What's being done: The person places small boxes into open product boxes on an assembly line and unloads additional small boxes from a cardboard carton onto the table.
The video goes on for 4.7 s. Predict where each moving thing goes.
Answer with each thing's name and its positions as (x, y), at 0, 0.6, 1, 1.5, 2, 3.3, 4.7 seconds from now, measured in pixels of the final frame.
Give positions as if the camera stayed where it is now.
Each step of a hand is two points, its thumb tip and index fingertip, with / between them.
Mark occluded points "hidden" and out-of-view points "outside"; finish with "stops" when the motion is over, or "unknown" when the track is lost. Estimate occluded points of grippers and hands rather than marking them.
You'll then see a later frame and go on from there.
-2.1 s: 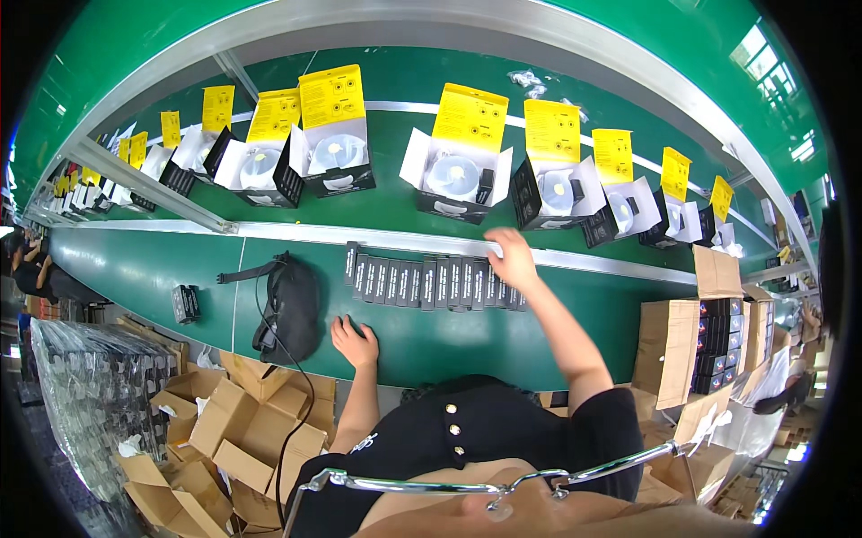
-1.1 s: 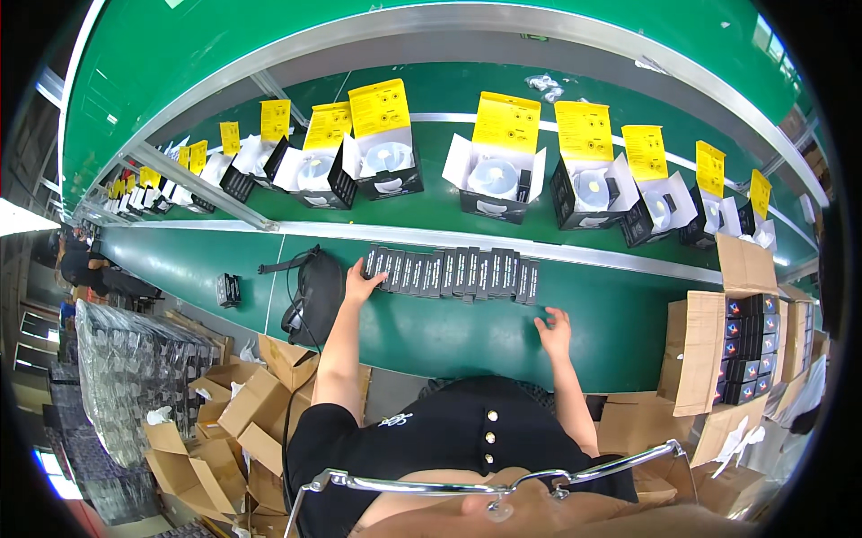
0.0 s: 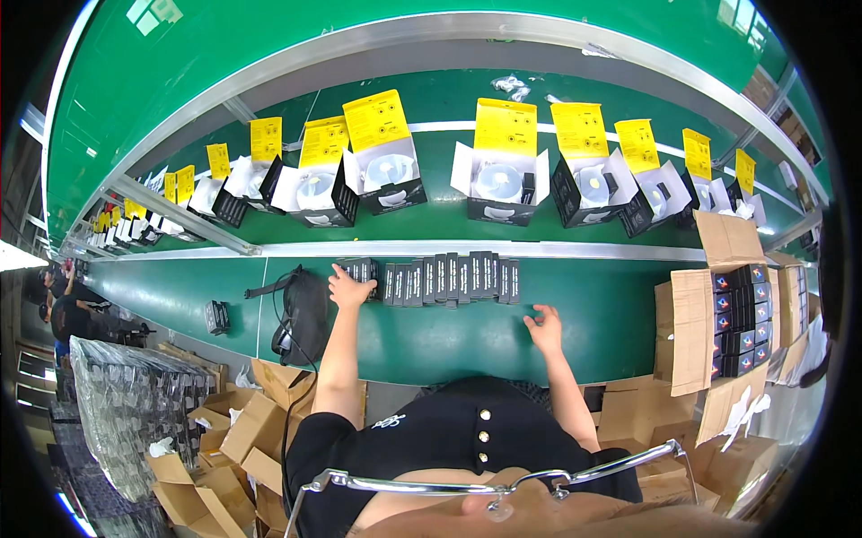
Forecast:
small black box: (512, 281) (512, 281) (470, 276) (459, 276) (411, 171) (413, 162) (413, 162)
small black box: (357, 270) (354, 269) (356, 270) (373, 268) (375, 279) (343, 278) (346, 185)
left hand: (377, 288)/(335, 265) (364, 269)/(347, 264) (357, 274)/(352, 266) (373, 275)/(357, 261) (327, 278)/(320, 272) (315, 293)/(303, 289) (291, 294)/(279, 289)
right hand: (527, 319)/(537, 309) (469, 315)/(477, 278) (465, 305)/(494, 278) (463, 299)/(484, 278) (428, 190)/(435, 156) (361, 268)/(335, 253) (367, 266)/(370, 247)

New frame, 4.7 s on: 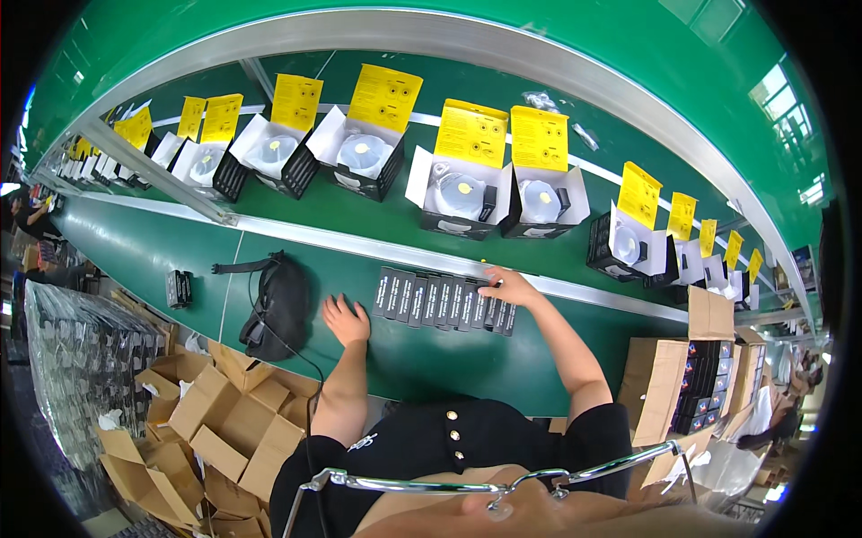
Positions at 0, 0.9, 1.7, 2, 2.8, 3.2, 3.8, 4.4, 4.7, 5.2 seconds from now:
small black box: (483, 299) (418, 182) (397, 161) (393, 167) hidden hidden hidden hidden hidden hidden
small black box: hidden hidden hidden hidden hidden (381, 286) (363, 284) (306, 167) hidden hidden
left hand: (358, 304)/(342, 295) (336, 298)/(321, 289) (321, 296)/(306, 286) (312, 294)/(298, 285) (298, 287)/(284, 278) (285, 285)/(272, 276) (271, 282)/(259, 273) (262, 280)/(250, 271) (261, 275)/(250, 266) (221, 263)/(216, 257)
right hand: (486, 297)/(487, 274) (428, 192)/(433, 160) (397, 149)/(404, 131) (394, 157)/(399, 139) (408, 163)/(414, 155) (365, 251)/(375, 227) (382, 278)/(361, 266) (311, 158)/(321, 144) (320, 162)/(325, 147) (373, 336)/(388, 329)

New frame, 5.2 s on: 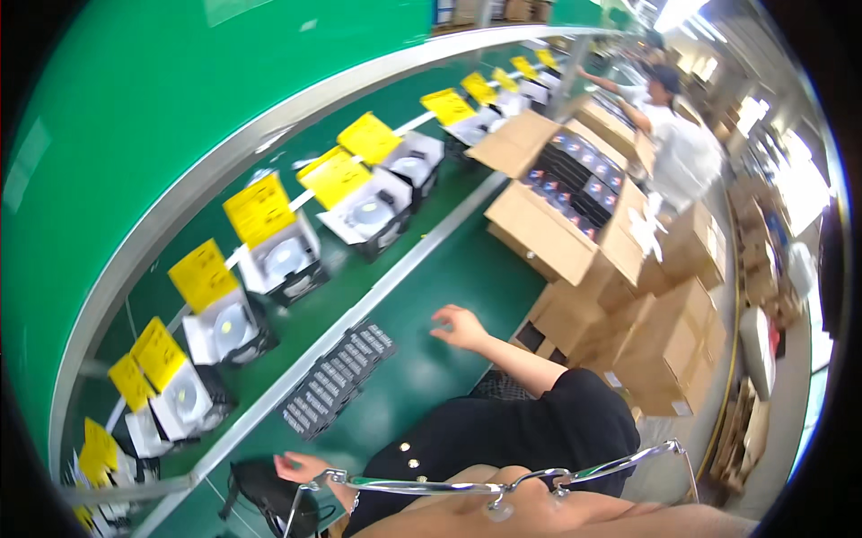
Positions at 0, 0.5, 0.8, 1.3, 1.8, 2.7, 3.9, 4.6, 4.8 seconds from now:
long stack of small black boxes: hidden hidden hidden hidden (596, 214) (623, 172) (317, 399) (293, 420) (293, 420)
left hand: (286, 444)/(276, 447) (759, 181)/(711, 267) (780, 157)/(761, 233) (755, 122)/(757, 181) (660, 135)/(662, 141) (644, 193)/(633, 161) (327, 424)/(342, 409) (416, 379)/(419, 374) (440, 375)/(441, 371)
right hand: (437, 333)/(437, 320) (607, 222)/(608, 222) (635, 196)/(636, 196) (588, 208)/(589, 201) (588, 219)/(589, 212) (595, 145)/(588, 161) (358, 401)/(340, 349) (587, 233)/(585, 224) (588, 242)/(587, 232)

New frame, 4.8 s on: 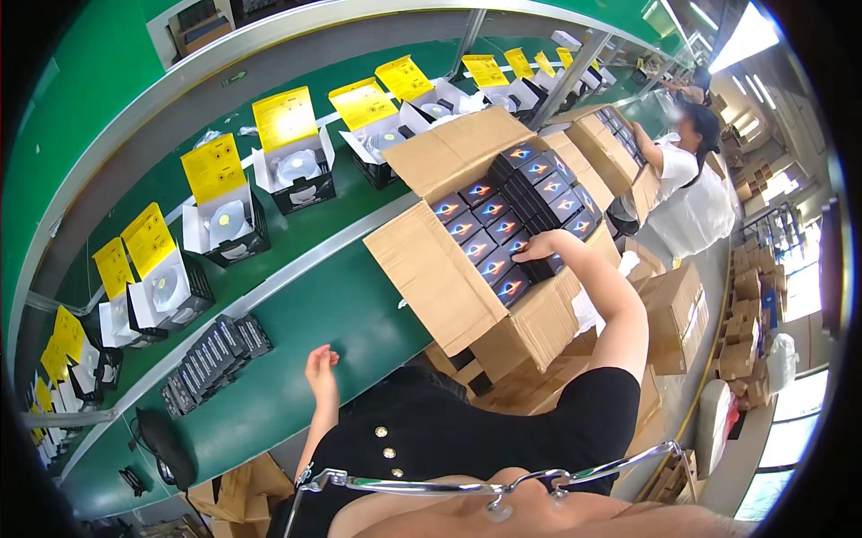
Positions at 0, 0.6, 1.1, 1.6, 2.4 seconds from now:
short stack of small black boxes: (539, 266) (539, 274) (539, 269) (404, 267) (269, 334)
left hand: (323, 351)/(328, 348) (322, 368)/(326, 364) (320, 381)/(322, 375) (200, 431)/(195, 434) (176, 400)/(171, 401)
right hand: (514, 262)/(523, 251) (567, 280)/(528, 268) (567, 274)/(544, 253) (434, 284)/(403, 242) (256, 328)/(297, 300)

